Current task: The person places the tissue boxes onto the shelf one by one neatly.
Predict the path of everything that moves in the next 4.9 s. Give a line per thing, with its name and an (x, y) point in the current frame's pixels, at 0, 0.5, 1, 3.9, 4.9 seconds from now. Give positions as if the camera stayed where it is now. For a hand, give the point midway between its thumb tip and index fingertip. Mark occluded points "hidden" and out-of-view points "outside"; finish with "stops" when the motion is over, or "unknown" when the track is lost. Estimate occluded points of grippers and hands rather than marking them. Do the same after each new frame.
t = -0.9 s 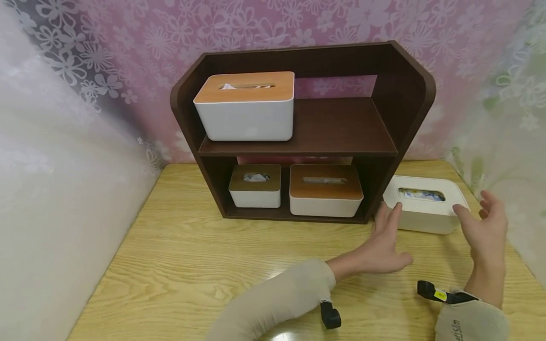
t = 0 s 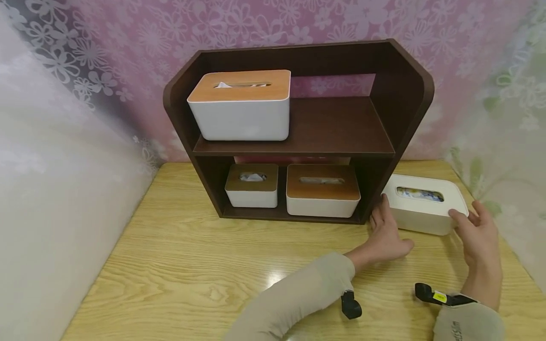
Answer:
all-white tissue box: (422, 204) (426, 204) (436, 207) (381, 184) (364, 163)
left hand: (402, 214) (406, 218) (421, 222) (340, 211) (321, 197)
right hand: (465, 204) (463, 206) (478, 211) (450, 202) (424, 189)

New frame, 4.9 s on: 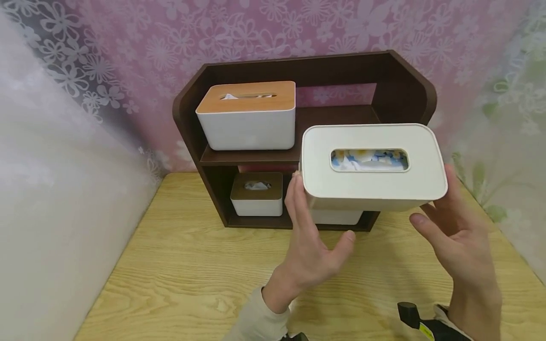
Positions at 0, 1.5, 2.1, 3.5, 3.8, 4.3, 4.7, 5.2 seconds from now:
all-white tissue box: (372, 169) (364, 153) (362, 149) (358, 135) (357, 132) (355, 128) (355, 124) (354, 122)
left hand: (330, 203) (323, 196) (322, 193) (325, 184) (325, 180) (325, 176) (328, 175) (329, 174)
right hand: (431, 193) (418, 192) (411, 190) (403, 176) (403, 172) (399, 171) (395, 170) (387, 170)

